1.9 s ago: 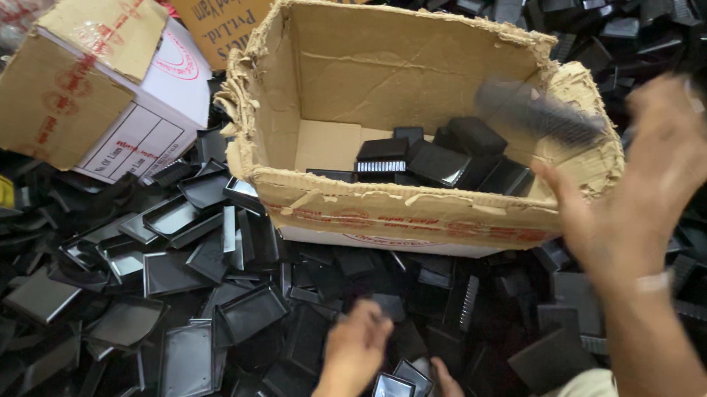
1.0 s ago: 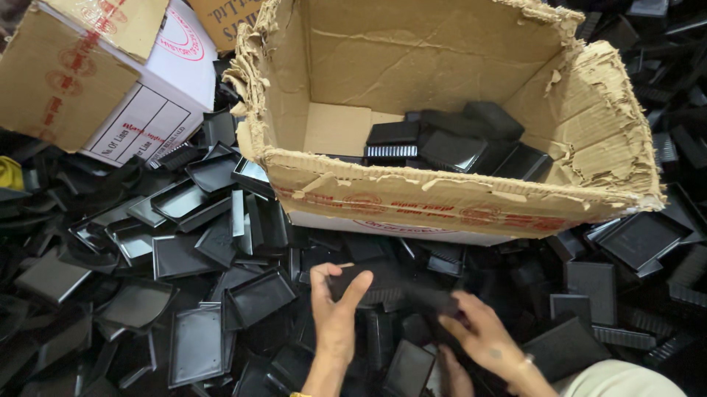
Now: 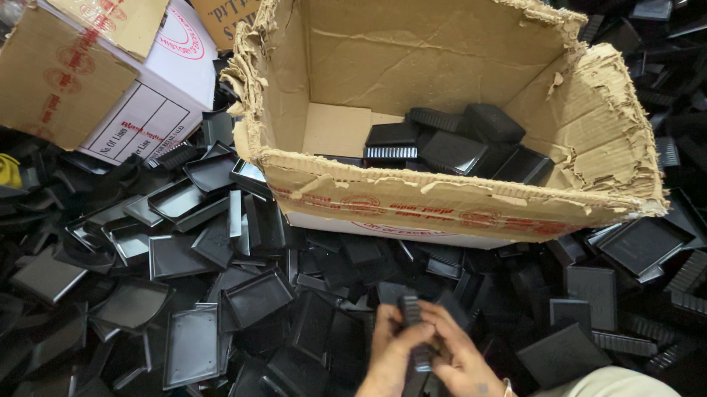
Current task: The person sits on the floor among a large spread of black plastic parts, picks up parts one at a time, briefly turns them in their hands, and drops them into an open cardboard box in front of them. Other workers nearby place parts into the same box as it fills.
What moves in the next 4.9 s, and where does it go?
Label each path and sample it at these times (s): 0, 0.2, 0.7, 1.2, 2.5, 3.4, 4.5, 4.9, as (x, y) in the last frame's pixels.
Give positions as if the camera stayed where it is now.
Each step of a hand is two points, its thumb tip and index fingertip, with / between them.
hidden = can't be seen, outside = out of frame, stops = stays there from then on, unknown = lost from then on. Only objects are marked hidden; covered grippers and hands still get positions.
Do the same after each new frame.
black ribbed plastic case: (407, 320) (414, 332) (391, 315) (364, 297) (410, 308) (429, 302) (494, 291) (431, 121)
black plastic case half: (425, 336) (434, 334) (420, 359) (405, 363) (423, 316) hidden hidden hidden
left hand: (424, 326)/(408, 317) (407, 333)/(418, 307) (385, 319)/(393, 284) (371, 297)/(355, 277) (421, 338)/(405, 292) (420, 331)/(407, 289) (407, 317)/(402, 287) (437, 389)/(423, 333)
right hand: (438, 361)/(421, 316) (450, 348)/(458, 313) (446, 343)/(423, 299) (419, 379)/(412, 312) (423, 334)/(424, 280) (455, 305)/(443, 278) (490, 277)/(501, 259) (460, 290)/(464, 269)

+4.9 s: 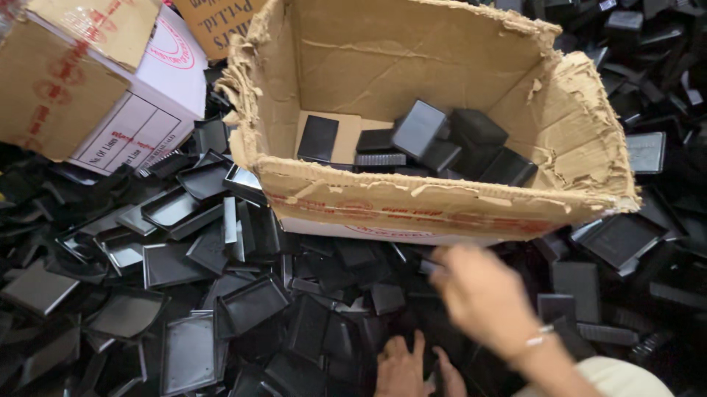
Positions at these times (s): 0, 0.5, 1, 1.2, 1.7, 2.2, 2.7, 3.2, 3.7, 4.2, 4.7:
black ribbed plastic case: hidden (329, 280) (299, 268) (315, 266) (420, 320) (429, 296) (602, 8) (489, 168) hidden hidden hidden
black plastic case half: hidden (451, 290) (376, 297) (381, 293) (436, 326) hidden hidden hidden hidden hidden hidden
black plastic case: hidden hidden hidden hidden hidden hidden hidden (389, 273) (418, 330) (428, 312) (433, 309)
left hand: (432, 388)/(417, 333) (350, 276)/(311, 269) (297, 269)/(289, 280) (304, 273)/(305, 276) (418, 348)/(408, 294) (422, 326)/(408, 297) (385, 307)/(381, 279) (378, 288)/(373, 274) (401, 307)/(404, 292) (441, 333)/(419, 294) (442, 333)/(430, 297)
right hand: (450, 287)/(453, 267) (482, 305)/(477, 285) (370, 306)/(391, 290) (377, 307)/(394, 286) (437, 328)/(433, 281) (455, 305)/(450, 283) (525, 169)/(556, 157) (429, 342)/(435, 298) (433, 321)/(422, 295) (461, 303)/(446, 276) (473, 308)/(448, 278)

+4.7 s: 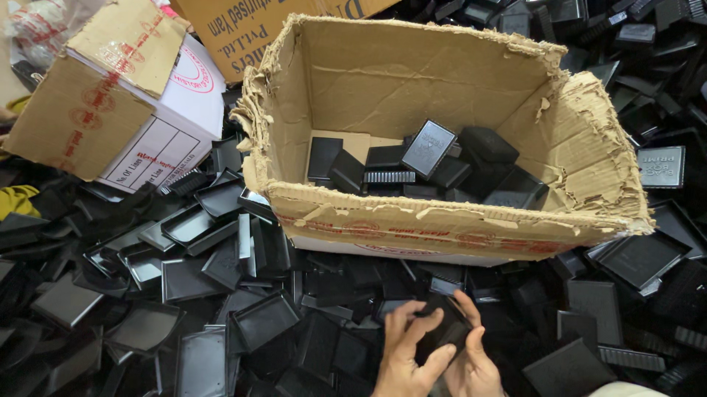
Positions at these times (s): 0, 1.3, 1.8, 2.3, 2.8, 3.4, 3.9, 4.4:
black plastic case: (444, 328) (529, 193) stops
black plastic case: hidden (427, 344) (477, 333) (469, 324) (422, 359) (423, 365) (428, 341) (544, 198)
left hand: (452, 353)/(439, 316) outside/(443, 385) (415, 336)/(396, 312) (398, 343)/(388, 316) (432, 392)/(406, 313) (402, 380)/(411, 342) (406, 352)/(416, 335) (363, 318)/(346, 290)
right hand: (485, 327)/(458, 296) (447, 370)/(436, 331) (479, 348)/(493, 312) (477, 346)/(492, 299) outside/(430, 327) (446, 388)/(429, 329) (446, 361)/(446, 313) (582, 247)/(611, 233)

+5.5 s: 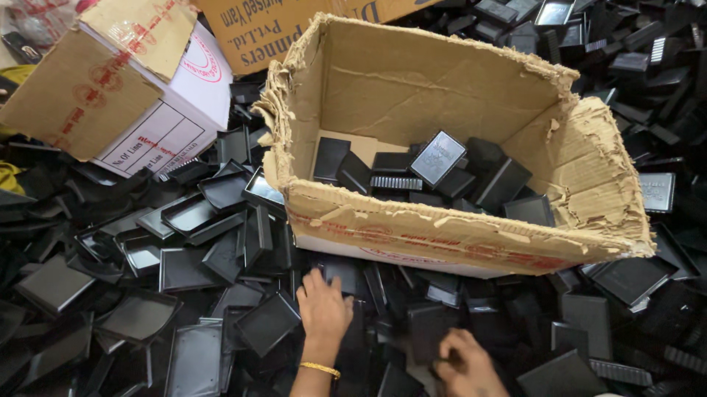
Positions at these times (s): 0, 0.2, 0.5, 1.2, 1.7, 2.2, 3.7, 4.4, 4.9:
black plastic case: (431, 331) (429, 349) (429, 345) (426, 343) (444, 335) (463, 328) hidden hidden hidden
small glossy black plastic lid: (340, 276) (340, 276) (340, 279) (336, 294) stops
black ribbed plastic case: hidden hidden hidden hidden hidden hidden hidden (457, 345) (442, 332)
left hand: (349, 301)/(335, 280) (348, 309)/(333, 298) (358, 288)/(319, 270) (425, 371)/(421, 328) (446, 371)/(448, 333) (453, 363)/(445, 317) (369, 331)/(372, 313) (465, 391)/(454, 321) (456, 359)/(443, 305)
right hand: (433, 366)/(444, 355) (430, 375)/(455, 363) (431, 386)/(440, 345) (447, 351)/(440, 314) (465, 360)/(459, 303) (486, 337)/(470, 302) outside/(380, 383) (475, 340)/(447, 329) (446, 372)/(450, 305)

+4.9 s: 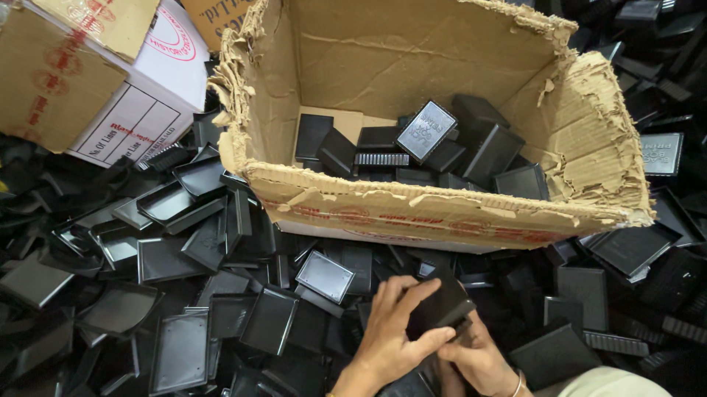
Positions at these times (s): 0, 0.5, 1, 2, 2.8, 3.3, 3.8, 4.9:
black ribbed plastic case: (440, 308) (435, 313) (441, 301) (458, 102) stops
black plastic case: hidden hidden hidden hidden (424, 316) (409, 316) (416, 316) (520, 113)
left hand: (449, 336)/(435, 283) (441, 349)/(435, 298) (416, 324)/(416, 291) (329, 298)/(327, 277) (424, 343)/(416, 309) (402, 344)/(414, 310) (412, 344)/(421, 309) (339, 317)/(339, 291)
right hand: (441, 348)/(446, 281) (445, 355)/(456, 278) (462, 312)/(459, 280) (458, 320)/(459, 296) outside outside (546, 286)/(506, 240) (441, 323)/(448, 282)

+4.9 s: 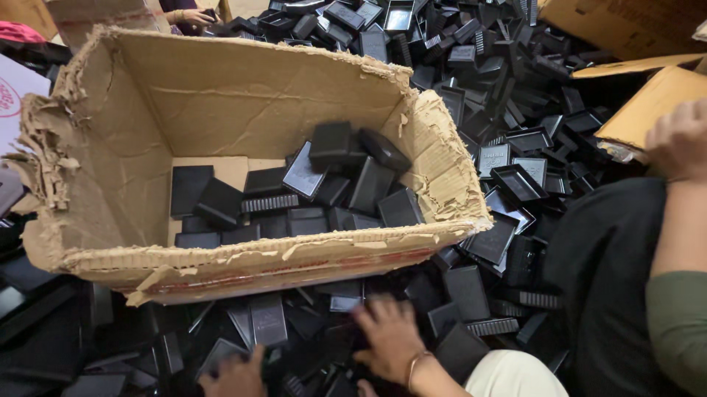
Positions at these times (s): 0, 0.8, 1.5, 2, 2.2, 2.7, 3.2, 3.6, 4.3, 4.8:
black plastic tray: (226, 362) (209, 344) hidden hidden hidden hidden hidden hidden hidden hidden
black ribbed plastic case: hidden (366, 314) (376, 328) (371, 327) (369, 330) (321, 374) (322, 370) (355, 334) (259, 90) (199, 210)
black plastic case half: hidden hidden hidden hidden hidden hidden hidden hidden (302, 387) (315, 369)
left hand: (260, 375)/(257, 346) (215, 338)/(190, 327) (299, 347)/(296, 338) (303, 338)/(299, 321) (317, 323)/(320, 304) outside/(305, 368) outside/(301, 357) outside/(325, 347) (110, 221)/(71, 178) outside/(134, 381)
right hand: (361, 352)/(360, 309) (469, 243)/(442, 227) (371, 335)/(380, 289) (370, 330)/(375, 291) (370, 330)/(375, 291) (341, 383)/(324, 332) outside/(330, 332) (374, 333)/(356, 298) outside/(320, 382) (315, 396)/(313, 339)

